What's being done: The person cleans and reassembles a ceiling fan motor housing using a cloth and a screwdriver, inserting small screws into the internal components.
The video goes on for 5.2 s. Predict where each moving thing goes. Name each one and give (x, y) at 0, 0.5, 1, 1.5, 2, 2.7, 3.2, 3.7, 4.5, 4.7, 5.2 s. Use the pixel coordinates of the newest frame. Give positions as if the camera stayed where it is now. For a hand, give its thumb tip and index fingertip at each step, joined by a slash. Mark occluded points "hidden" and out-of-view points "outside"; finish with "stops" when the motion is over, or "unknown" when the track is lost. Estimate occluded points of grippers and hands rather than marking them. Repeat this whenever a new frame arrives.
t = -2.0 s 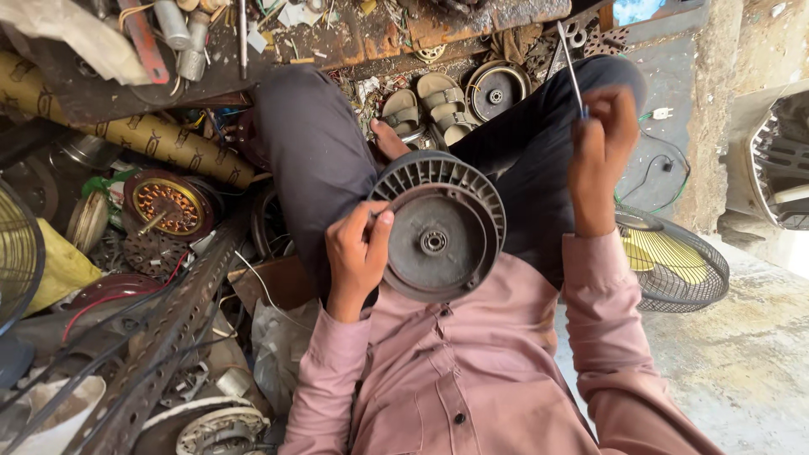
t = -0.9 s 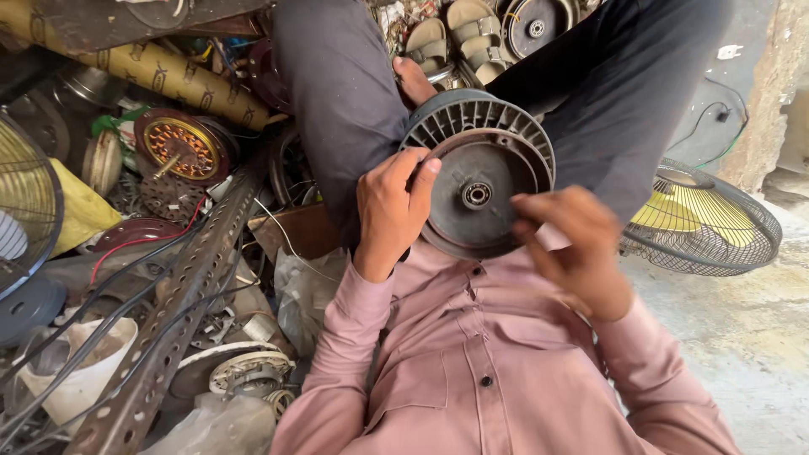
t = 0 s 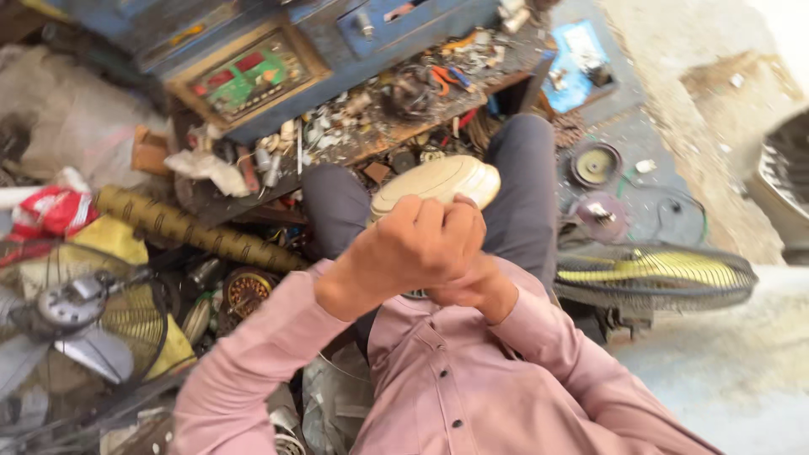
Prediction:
cream fan motor cover with dark grey interior: (436, 187) (468, 176) (455, 188) (435, 201) (414, 211) (393, 228) (401, 229) (427, 256) (390, 213) (352, 173) (319, 164)
left hand: (450, 208)/(445, 210) (361, 222)/(360, 221) (355, 244)/(350, 218) (391, 271)/(349, 209) (400, 277)/(351, 212) (363, 272)/(332, 214) (341, 239)/(357, 225) (377, 247)/(388, 243) (345, 214)/(346, 215) (316, 184)/(312, 184) (288, 176)/(285, 180)
right hand: (427, 269)/(411, 245) (495, 254)/(488, 271) (490, 277)/(483, 289) (472, 284)/(464, 293) (451, 297)/(402, 224) (426, 312)/(387, 230) (437, 324)/(397, 279) (480, 245)/(478, 222) (519, 222)/(523, 203) (505, 208)/(506, 189) (487, 197)/(477, 180)

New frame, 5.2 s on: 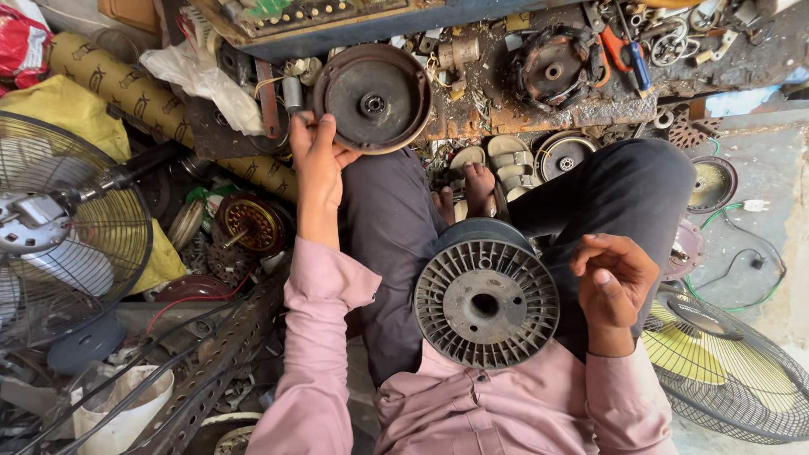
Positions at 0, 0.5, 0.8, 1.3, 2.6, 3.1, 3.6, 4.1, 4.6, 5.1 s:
dusty fan motor cover with maroon rim: (708, 185) (708, 185) (708, 185) (708, 185) (708, 185) (708, 185) (708, 185) (666, 217) (678, 151) (730, 231)
left hand: (327, 116)/(322, 117) (323, 111)/(318, 101) (337, 116)/(325, 119) outside unknown
right hand: (600, 275)/(594, 238) (644, 284)/(645, 250) (725, 244)/(719, 234) (672, 193)/(655, 193) (634, 185)/(661, 177) (661, 194)/(668, 203) (677, 176)/(678, 185) (690, 190)/(683, 203) (708, 152)/(708, 154) (733, 287)/(755, 279)

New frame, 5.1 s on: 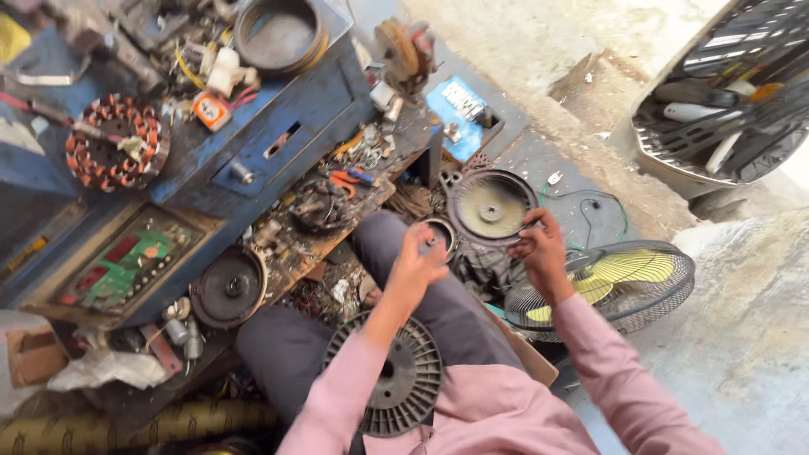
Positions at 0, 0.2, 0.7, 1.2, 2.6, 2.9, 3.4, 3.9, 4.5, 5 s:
dusty fan motor cover with maroon rim: (492, 207) (471, 200) (447, 190) (455, 193) (475, 215) (477, 206) (477, 212) (471, 213) (474, 221) (477, 222)
dirty olive striped cloth: (483, 269) (483, 269) (483, 269) (474, 271) (523, 263) (492, 237) (499, 242) (491, 243) (523, 235) (495, 258)
left hand: (434, 246)/(427, 229) (434, 193)/(453, 198) (425, 200)/(438, 204) (440, 201)/(455, 213) (453, 210)/(451, 214) (464, 225)/(458, 209) (457, 209)/(454, 207) (443, 205)/(451, 208) (455, 212)/(452, 216) (455, 213)/(453, 209)
right hand: (523, 231)/(526, 219) (500, 233)/(505, 217) (483, 234)/(482, 231) (476, 257)/(485, 249) (508, 238)/(501, 231) (454, 213)/(448, 207) (467, 234)/(457, 227) (457, 251)/(442, 230) (490, 220)/(484, 205) (479, 249)/(470, 243)

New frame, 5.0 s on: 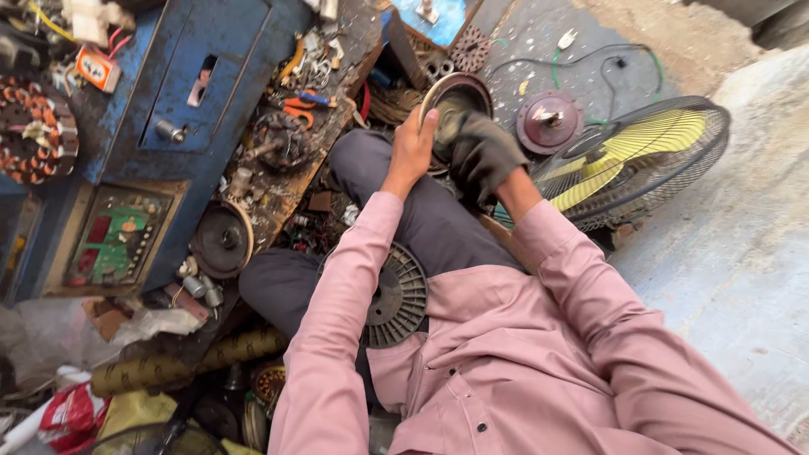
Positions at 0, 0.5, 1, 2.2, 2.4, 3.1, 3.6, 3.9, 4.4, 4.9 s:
dusty fan motor cover with maroon rim: (455, 116) (452, 117) (457, 120) (465, 124) (464, 128) (465, 126) (461, 125) (459, 135) (451, 124) (452, 126)
dirty olive striped cloth: (484, 154) (523, 178) (485, 129) (502, 142) (486, 148) (491, 159) (496, 152) (496, 150) (480, 153) (489, 130)
left hand: (432, 111)/(432, 105) (428, 111)/(426, 104) (442, 120)/(439, 114) (452, 118)/(447, 120) (455, 125)/(450, 123) (453, 117)/(444, 127) (451, 115)/(438, 130) (445, 113)/(431, 132) (438, 110)/(432, 124) (434, 110)/(428, 124)
right hand: (470, 147)/(459, 142) (498, 165)/(493, 153) (447, 146)/(446, 128) (459, 133)/(458, 123) (454, 138)/(452, 126) (434, 154)/(431, 141) (464, 149)/(471, 120) (472, 152)/(467, 132) (449, 152)/(449, 146) (483, 111)/(469, 118)

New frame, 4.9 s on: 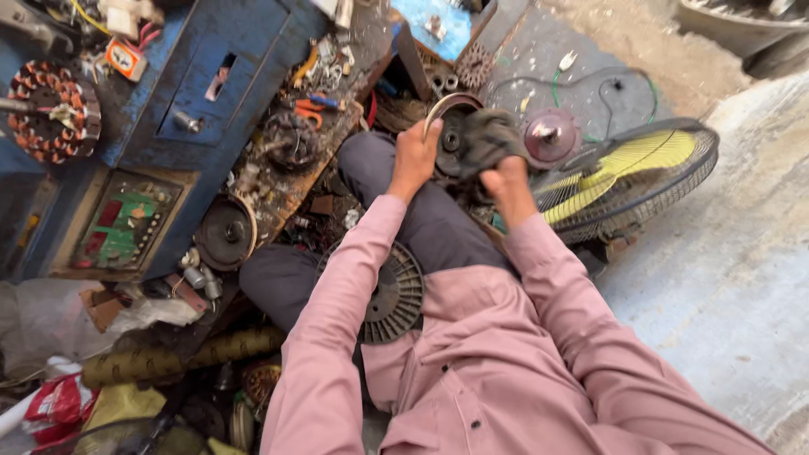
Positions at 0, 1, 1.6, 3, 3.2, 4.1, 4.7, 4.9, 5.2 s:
dusty fan motor cover with maroon rim: (455, 135) (457, 133) (459, 132) (471, 161) (469, 156) (458, 133) (457, 126) (458, 125) (446, 124)
dirty olive striped cloth: (490, 140) (475, 157) (475, 141) (469, 125) (487, 121) (536, 167) (541, 159) (498, 150) (471, 163)
left hand: (439, 118)/(433, 132) (446, 123)/(435, 138) (449, 119)/(436, 135) (457, 126)/(441, 146) (455, 124)/(440, 145) (435, 112)/(430, 127) (434, 114)/(431, 125) (439, 117)/(435, 126) (429, 115)/(425, 126)
right hand: (486, 122)/(472, 128) (447, 177)/(436, 158) (464, 133)/(447, 126) (498, 139)/(489, 132) (505, 140)/(499, 134) (572, 153)/(548, 132) (535, 147)/(526, 122) (469, 176)/(462, 158) (444, 171)/(435, 161)

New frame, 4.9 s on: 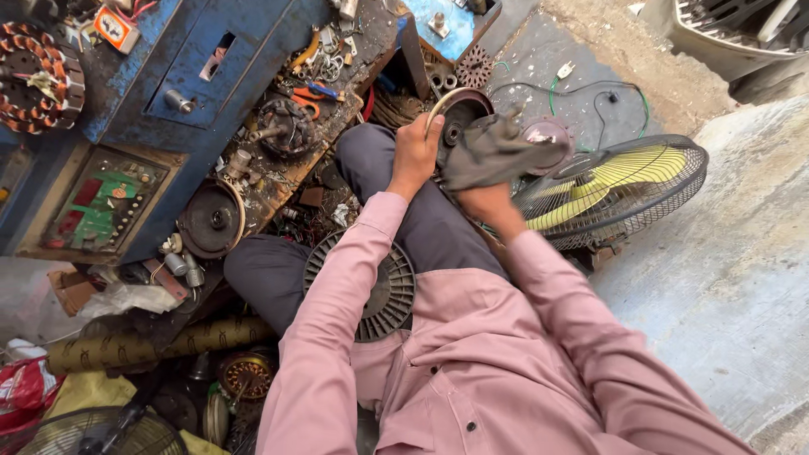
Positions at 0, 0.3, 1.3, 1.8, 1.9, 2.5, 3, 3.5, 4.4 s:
dirty olive striped cloth: (496, 154) (468, 165) (490, 140) (493, 165) (500, 149) (452, 159) (494, 155) (476, 139) (476, 160)
right hand: (465, 179)/(459, 160) (441, 171)/(431, 161) (469, 146)/(461, 126) (474, 190)/(469, 178) (470, 177)/(470, 170) (450, 149)/(432, 142) (534, 141)/(502, 125) (455, 122)/(438, 112) (459, 178)/(451, 159)

